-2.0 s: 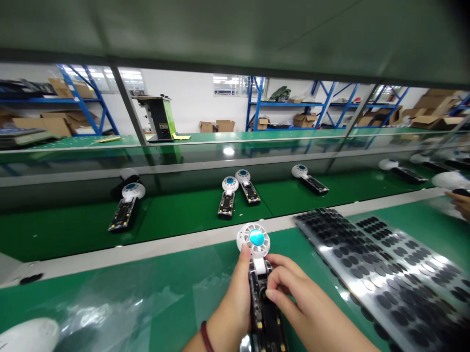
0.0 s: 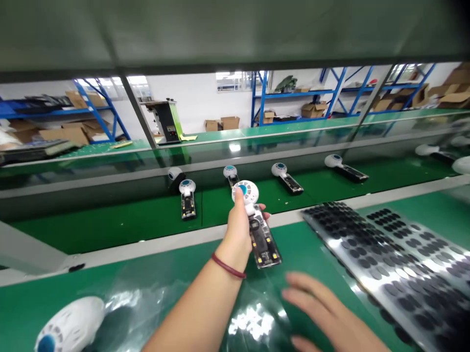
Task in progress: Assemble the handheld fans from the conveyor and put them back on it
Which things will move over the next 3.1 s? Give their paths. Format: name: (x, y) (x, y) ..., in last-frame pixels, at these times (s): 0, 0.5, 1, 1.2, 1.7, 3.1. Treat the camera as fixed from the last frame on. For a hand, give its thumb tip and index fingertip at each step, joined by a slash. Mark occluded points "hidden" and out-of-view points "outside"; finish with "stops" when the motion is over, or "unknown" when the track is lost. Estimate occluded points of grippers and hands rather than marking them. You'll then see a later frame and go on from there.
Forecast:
white handheld fan with black handle: (256, 224) (274, 272) (272, 270) (272, 273) (269, 268) (267, 259)
left hand: (240, 191)/(264, 208) (266, 239)/(268, 239) (262, 239)/(268, 239) (259, 239)/(266, 234) (257, 241)/(258, 230) (257, 240)/(259, 233)

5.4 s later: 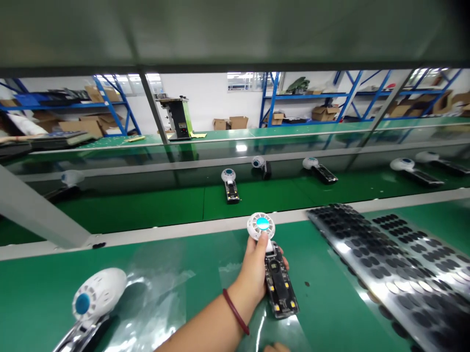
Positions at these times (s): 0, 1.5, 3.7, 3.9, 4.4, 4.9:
white handheld fan with black handle: (272, 264) (270, 260) (239, 187) stops
white handheld fan with black handle: (261, 166) (261, 166) (279, 247) (262, 276) (255, 289) (253, 287)

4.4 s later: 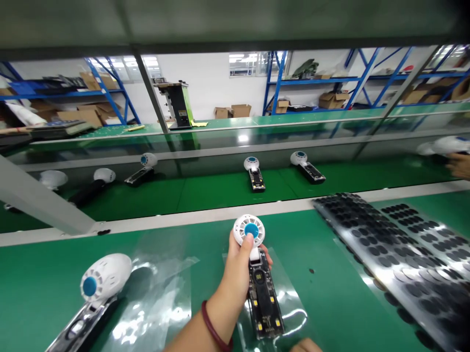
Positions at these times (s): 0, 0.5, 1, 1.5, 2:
white handheld fan with black handle: (258, 274) (256, 268) (253, 259) stops

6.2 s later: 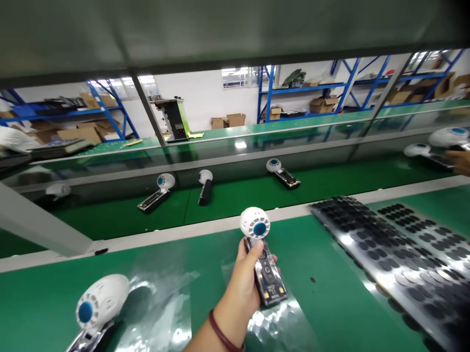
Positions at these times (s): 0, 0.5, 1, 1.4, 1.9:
left hand: (258, 241)/(260, 241) (246, 237)/(272, 258) unknown

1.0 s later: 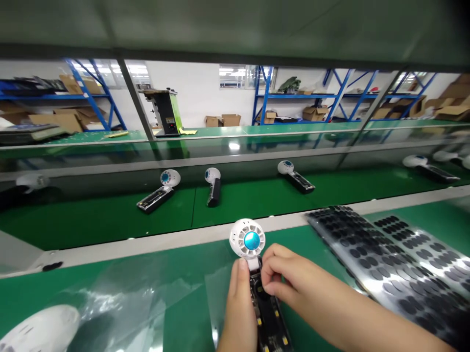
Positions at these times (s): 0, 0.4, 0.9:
right hand: (278, 286)/(273, 291) (270, 279)/(268, 288) (265, 275)/(255, 287)

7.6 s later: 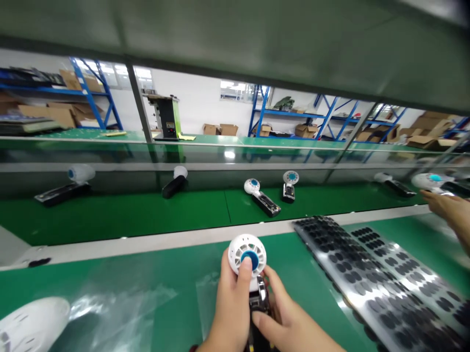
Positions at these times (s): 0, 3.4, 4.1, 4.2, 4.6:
white handheld fan with black handle: (255, 291) (270, 194) stops
white handheld fan with black handle: (289, 186) (261, 303) stops
left hand: (245, 254)/(242, 249) (250, 265)/(264, 279) (249, 267)/(261, 276) stops
right hand: (253, 315)/(252, 264) outside (281, 308)/(279, 321) (279, 308)/(277, 322) (280, 313)/(275, 325)

